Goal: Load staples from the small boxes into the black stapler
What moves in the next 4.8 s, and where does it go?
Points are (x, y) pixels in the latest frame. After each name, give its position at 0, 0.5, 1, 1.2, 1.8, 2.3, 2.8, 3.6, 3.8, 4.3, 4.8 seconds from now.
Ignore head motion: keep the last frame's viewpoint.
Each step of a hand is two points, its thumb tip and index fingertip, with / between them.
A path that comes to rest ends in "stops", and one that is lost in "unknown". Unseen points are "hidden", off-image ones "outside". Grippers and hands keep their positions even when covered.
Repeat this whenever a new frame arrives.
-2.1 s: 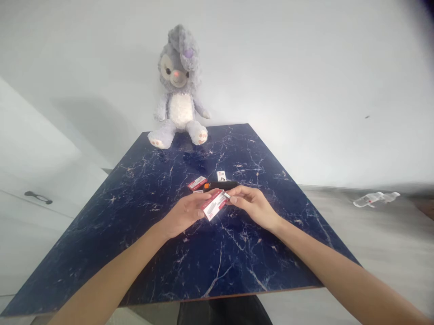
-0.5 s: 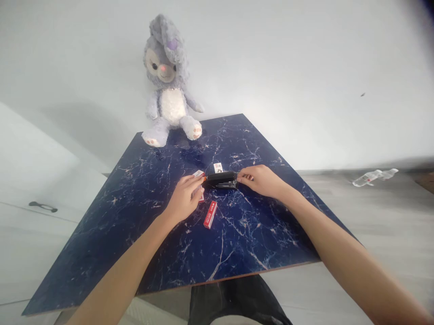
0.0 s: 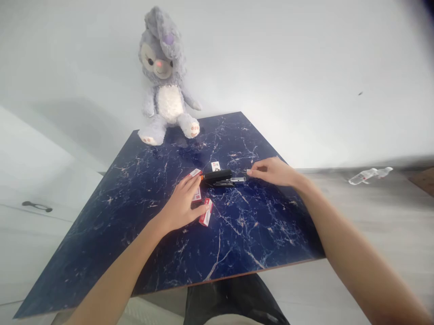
black stapler with orange button: (218, 179) (218, 179) (216, 179) (216, 179) (218, 178) (217, 180) (214, 180) (213, 180) (215, 179) (224, 184) (221, 188)
red and white staple box: (206, 212) (208, 208) (208, 208) (208, 208) (208, 208) (208, 208) (208, 208) (208, 208) (208, 208) (201, 200) (210, 200)
silver strip of staples: (245, 171) (245, 167) (243, 168) (244, 165) (237, 172) (234, 180) hidden hidden hidden hidden hidden
left hand: (205, 204)/(203, 176) (204, 200)/(204, 177) (196, 189)/(200, 175) (191, 185)/(196, 180) (200, 187)/(205, 176) (199, 186)/(203, 179) (198, 191)/(199, 176) (197, 192)/(199, 177) (204, 196)/(205, 179) (206, 207)/(208, 198) (208, 215)/(212, 204)
right hand: (249, 176)/(253, 178) (245, 167)/(243, 166) (244, 167)/(242, 168) (245, 165)/(243, 164) (240, 174)/(238, 170) (238, 179)/(233, 179) (241, 182)/(237, 166) (230, 193)/(228, 161) (229, 191)/(228, 160) (235, 187)/(223, 166) (232, 197)/(218, 171)

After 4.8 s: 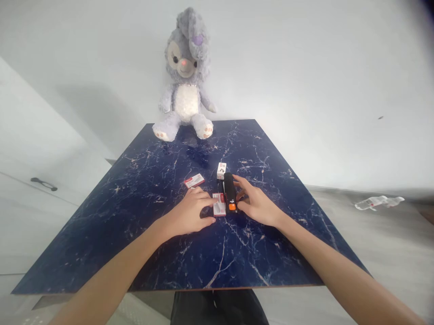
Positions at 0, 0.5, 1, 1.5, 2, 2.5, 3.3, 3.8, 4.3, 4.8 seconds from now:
red and white staple box: (219, 204) (219, 207) (220, 213) stops
red and white staple box: hidden hidden (194, 199) (223, 204) (228, 208) stops
red and white staple box: (194, 181) (194, 181) (194, 181) (194, 181) (196, 181) (199, 189) (220, 199) stops
small white box with black print: (221, 170) (221, 170) (221, 170) (221, 170) (221, 170) (221, 170) (221, 170) (223, 169) (216, 176) (212, 181)
left hand: (215, 219)/(220, 208) (220, 222)/(224, 190) (195, 210)/(202, 191) (220, 218)/(220, 181) (199, 192)/(201, 175) (201, 199)/(205, 181) (222, 215)/(220, 180) (221, 172)/(226, 166) (215, 178)/(219, 173) (210, 176)/(208, 174)

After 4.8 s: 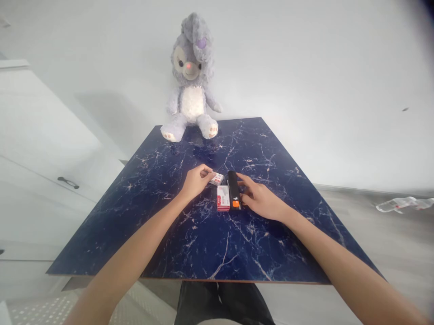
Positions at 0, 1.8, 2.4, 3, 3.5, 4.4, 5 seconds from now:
black stapler with orange button: (234, 190) (268, 160) (269, 158) stops
red and white staple box: (223, 207) (257, 169) stops
red and white staple box: (223, 196) (257, 161) stops
small white box with black print: (216, 179) (254, 151) stops
left hand: (215, 173)/(213, 172) (260, 172)/(256, 150) (263, 173)/(255, 148) (251, 169)/(243, 147) (173, 166)/(170, 173) (178, 168)/(177, 178) (181, 171)/(177, 181)
right hand: (245, 195)/(234, 173) (279, 155)/(279, 147) (263, 172)/(273, 151) (279, 171)/(281, 148) (285, 162)/(278, 152) (285, 165)/(276, 158) (284, 165)/(274, 158)

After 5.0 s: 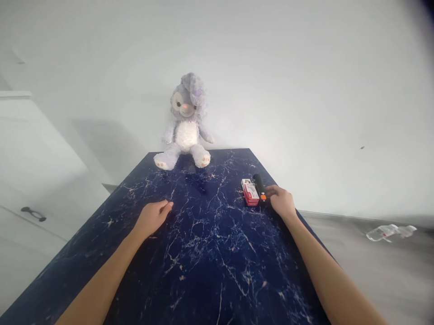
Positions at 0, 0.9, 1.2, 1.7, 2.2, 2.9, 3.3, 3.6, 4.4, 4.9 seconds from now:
black stapler with orange button: (260, 189) (251, 194) (224, 194) (150, 199) (155, 198) (149, 206) (152, 205) (152, 205) (152, 205) hidden
red and white staple box: (252, 202) (243, 205) (216, 206) hidden hidden hidden (140, 203) stops
red and white staple box: (251, 194) (242, 197) (216, 198) (147, 196) (141, 199) (141, 197) (127, 193) (131, 192) (149, 194) (167, 197)
small white box with black print: (247, 183) (239, 185) (218, 187) (153, 188) stops
silver strip of staples: hidden hidden hidden hidden hidden hidden hidden hidden (186, 189) (176, 189)
left hand: (171, 205)/(166, 216) (181, 214)/(181, 220) (177, 207)/(180, 211) (139, 196)/(139, 196) (147, 208)/(137, 193) (138, 202)/(138, 196) (126, 198)/(123, 191) (129, 199)/(128, 189) (139, 202)/(144, 194) (156, 204)/(161, 196)
right hand: (274, 199)/(264, 191) (258, 192)/(253, 198) (224, 194)/(228, 197) (159, 192)/(166, 192) (172, 196)/(166, 187) (182, 201)/(175, 201) (185, 195)/(184, 195) (185, 196)/(181, 197) (190, 186)/(188, 186) (180, 187)/(180, 186)

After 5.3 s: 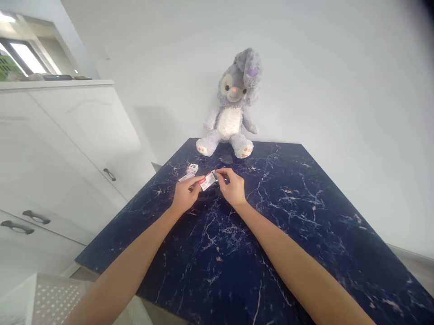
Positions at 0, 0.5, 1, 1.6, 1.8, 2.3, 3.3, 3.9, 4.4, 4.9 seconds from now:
black stapler with orange button: hidden hidden hidden hidden hidden (201, 182) (210, 186) (205, 185) (196, 186) (195, 186)
red and white staple box: (186, 178) (186, 178) (186, 178) (186, 178) (186, 178) (186, 178) (198, 184) (185, 181) stops
red and white staple box: (208, 181) (210, 178) (214, 179) (216, 187) (214, 185) (195, 184) (164, 181) (164, 181) (173, 190) (182, 200)
left hand: (200, 183)/(204, 177) (205, 183)/(208, 177) (208, 185)/(210, 178) (217, 199)/(216, 177) (215, 195)/(212, 174) (181, 177)/(182, 173) (199, 187)/(202, 183) (189, 183)/(190, 180) (185, 178)/(184, 181) (180, 177)/(181, 177)
right hand: (219, 174)/(217, 171) (220, 173)/(216, 169) (222, 171)/(220, 168) (220, 177)/(215, 179) (222, 176)/(218, 173) (228, 180)/(227, 167) (220, 184)/(219, 168) (216, 188)/(212, 173) (206, 198)/(201, 177) (197, 203)/(199, 201)

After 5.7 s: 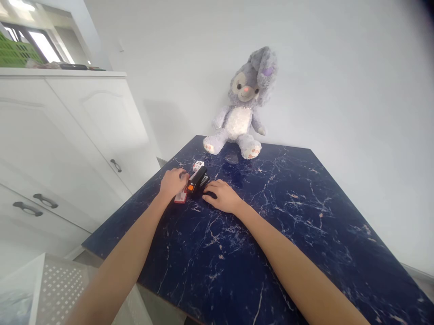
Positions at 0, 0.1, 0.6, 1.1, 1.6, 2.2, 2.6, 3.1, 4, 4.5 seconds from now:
black stapler with orange button: (197, 181) (197, 181) (197, 181) (197, 181) (197, 181) (198, 177) (198, 178) (198, 178) (199, 177) (231, 197)
red and white staple box: (181, 196) (180, 199) (179, 203) (179, 203) (180, 200) (181, 194) (182, 190) (182, 190) (185, 193) (210, 214)
small white box with black print: (198, 165) (198, 165) (198, 165) (209, 168) (210, 170) (214, 173) (217, 174) (217, 174) (217, 174) (255, 203)
left hand: (186, 174)/(185, 174) (187, 176)/(186, 178) (179, 172)/(179, 173) (207, 163)/(208, 159) (183, 207)/(176, 180) (195, 189)/(192, 174) (232, 196)/(236, 187) (259, 210)/(264, 201) (195, 177)/(189, 164) (228, 206)/(231, 191)
right hand: (203, 197)/(203, 195) (204, 196)/(203, 194) (204, 196)/(203, 194) (205, 193)/(205, 193) (213, 183)/(210, 170) (210, 180)/(208, 165) (238, 194)/(235, 178) (265, 207)/(259, 196) (235, 192)/(240, 170) (250, 209)/(248, 193)

